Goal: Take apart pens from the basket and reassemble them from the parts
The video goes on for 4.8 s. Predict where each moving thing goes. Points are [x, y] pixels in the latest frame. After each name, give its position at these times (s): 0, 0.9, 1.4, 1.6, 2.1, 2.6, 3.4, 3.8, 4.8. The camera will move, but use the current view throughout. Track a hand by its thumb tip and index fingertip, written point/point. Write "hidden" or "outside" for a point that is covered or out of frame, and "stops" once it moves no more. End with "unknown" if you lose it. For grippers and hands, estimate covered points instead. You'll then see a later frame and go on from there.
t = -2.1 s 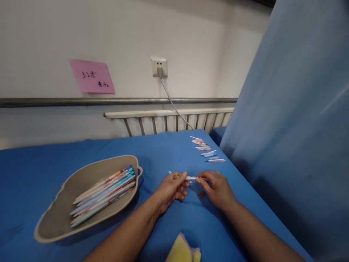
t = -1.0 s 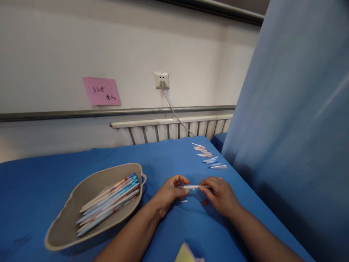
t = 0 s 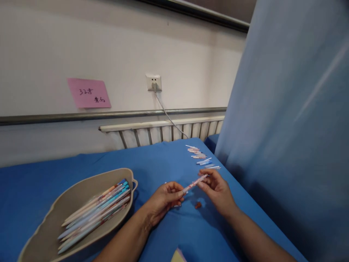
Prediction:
pink patterned pen: [193, 185] [196, 189] [196, 191] [195, 191] [196, 196] [198, 196] [196, 199] [196, 197] [193, 203]
left hand: [186, 193]/[183, 193] [199, 207]/[190, 202] [197, 205]/[192, 206] [198, 205]/[191, 206] [198, 208]/[193, 207] [199, 208]/[195, 208] [196, 198]/[200, 206] [196, 198]/[199, 204] [197, 198]/[196, 205]
right hand: [198, 184]/[199, 174] [195, 188]/[194, 190] [193, 191]/[197, 194] [193, 191]/[197, 194] [205, 177]/[199, 185] [212, 171]/[201, 182] [208, 173]/[200, 179] [206, 174]/[200, 181] [199, 184]/[197, 186]

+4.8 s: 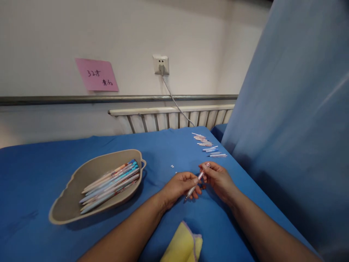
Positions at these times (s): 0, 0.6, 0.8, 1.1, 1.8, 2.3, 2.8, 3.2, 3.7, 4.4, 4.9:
pink patterned pen: [196, 183] [174, 168] [151, 170] [118, 172] hidden hidden hidden hidden hidden hidden hidden
white refill with blue tip: [217, 156] [217, 156] [217, 156] [217, 156] [217, 156] [213, 154] [211, 161] [203, 167] [185, 177] [180, 175] [169, 173]
left hand: [201, 179]/[200, 185] [172, 175]/[172, 176] unknown
right hand: [204, 166]/[201, 168] [216, 158]/[210, 159] [221, 157]/[218, 152] [220, 164]/[216, 154] [221, 159]/[220, 157] [218, 156]/[219, 155] [215, 162]/[215, 162] [204, 164]/[206, 169] [189, 175]/[192, 181] [194, 171]/[192, 180] [209, 162]/[213, 167]

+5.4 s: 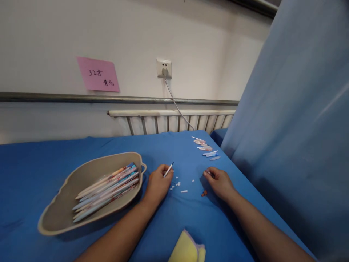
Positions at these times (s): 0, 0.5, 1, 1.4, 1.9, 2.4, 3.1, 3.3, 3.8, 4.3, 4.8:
white refill with blue tip: [172, 178] [171, 177] [183, 182] [191, 182] [191, 183] [187, 195] [180, 193] [179, 192] [181, 192] [180, 194] [185, 189]
pale patterned pen barrel: [209, 172] [211, 174] [216, 175] [223, 167] [215, 172] [212, 176] [220, 174] [214, 174] [215, 184] stops
pale blue pen grip section: hidden hidden hidden hidden hidden hidden hidden hidden hidden [216, 156] [197, 174]
right hand: [205, 172]/[205, 178] [196, 178]/[196, 181] [190, 182]/[193, 184] [203, 170]/[201, 175] [199, 175]/[198, 178] [195, 179]/[196, 182] [208, 174]/[210, 178] [209, 176]/[210, 179] [217, 161]/[213, 155] [217, 158]/[216, 158] [199, 168]/[197, 171]

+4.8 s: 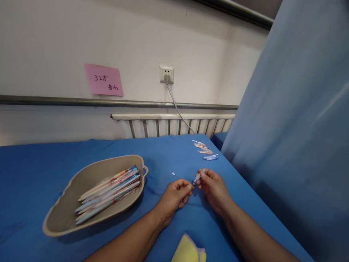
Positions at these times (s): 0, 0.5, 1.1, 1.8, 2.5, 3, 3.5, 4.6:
white refill with blue tip: [186, 192] [185, 197] [183, 202] [184, 188] [189, 185] [190, 176] [188, 176] hidden
pale patterned pen barrel: [216, 186] [216, 186] [216, 186] [216, 186] [216, 186] [213, 183] [205, 179] [198, 182]
pale blue pen grip section: [198, 177] [198, 179] [189, 191] [179, 177] [179, 182] [175, 177] [174, 178] [178, 179]
left hand: [194, 185]/[191, 191] [193, 188]/[192, 189] [190, 183]/[192, 186] [181, 173]/[184, 175] [192, 185]/[187, 181] [180, 178]/[179, 175] [180, 177]/[179, 175] [185, 176]/[186, 178]
right hand: [200, 172]/[198, 174] [197, 176]/[196, 178] [187, 192]/[188, 194] [184, 195]/[189, 195] [192, 182]/[193, 186] [215, 184]/[215, 183] [207, 180]/[208, 180] [201, 182]/[201, 182]

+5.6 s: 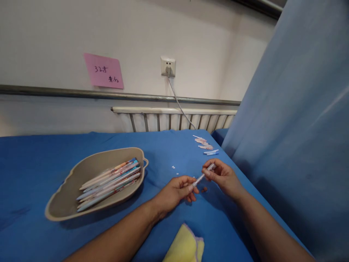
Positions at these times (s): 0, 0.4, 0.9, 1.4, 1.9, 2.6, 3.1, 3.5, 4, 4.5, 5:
left hand: [198, 186]/[200, 187] [200, 191]/[194, 187] [199, 184]/[194, 181] [195, 181]/[196, 187] [192, 176]/[195, 191] [191, 175]/[196, 190] [192, 176]/[196, 192] [194, 179]/[192, 189] [197, 185]/[194, 193] [195, 183]/[193, 191] [194, 183]/[192, 190]
right hand: [204, 172]/[204, 169] [198, 172]/[197, 174] [197, 171]/[198, 175] [198, 170]/[196, 175] [198, 170]/[197, 174] [198, 171]/[197, 174] [198, 170]/[197, 175] [206, 166]/[199, 169] [211, 164]/[210, 170] [212, 164]/[209, 172] [213, 164]/[209, 171]

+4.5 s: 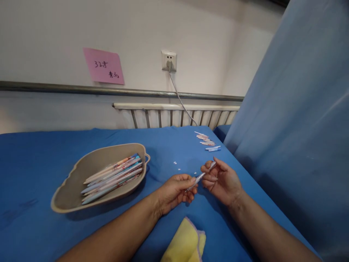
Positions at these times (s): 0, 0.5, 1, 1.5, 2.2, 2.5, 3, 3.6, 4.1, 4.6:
pale patterned pen barrel: [208, 170] [208, 169] [207, 168] [207, 169] [204, 175] [206, 171] [207, 169] [206, 169] [205, 172] [195, 159]
pale blue pen grip section: [195, 183] [195, 181] [194, 180] [195, 178] [195, 180] [197, 181] [196, 183] [192, 187] [192, 190] [187, 179]
left hand: [196, 178]/[195, 186] [195, 178]/[193, 185] [195, 177]/[193, 185] [195, 179]/[194, 183] [195, 181]/[196, 181] [196, 181]/[197, 182] [197, 181]/[196, 184] [197, 180]/[198, 185] [197, 182]/[198, 187] [192, 172]/[193, 175]
right hand: [213, 159]/[210, 167] [215, 159]/[211, 166] [216, 157]/[209, 166] [214, 157]/[205, 168] [211, 165]/[200, 177] [216, 159]/[200, 174] [219, 154]/[206, 169] [211, 157]/[204, 164] [209, 162]/[207, 167] [206, 176]/[207, 174]

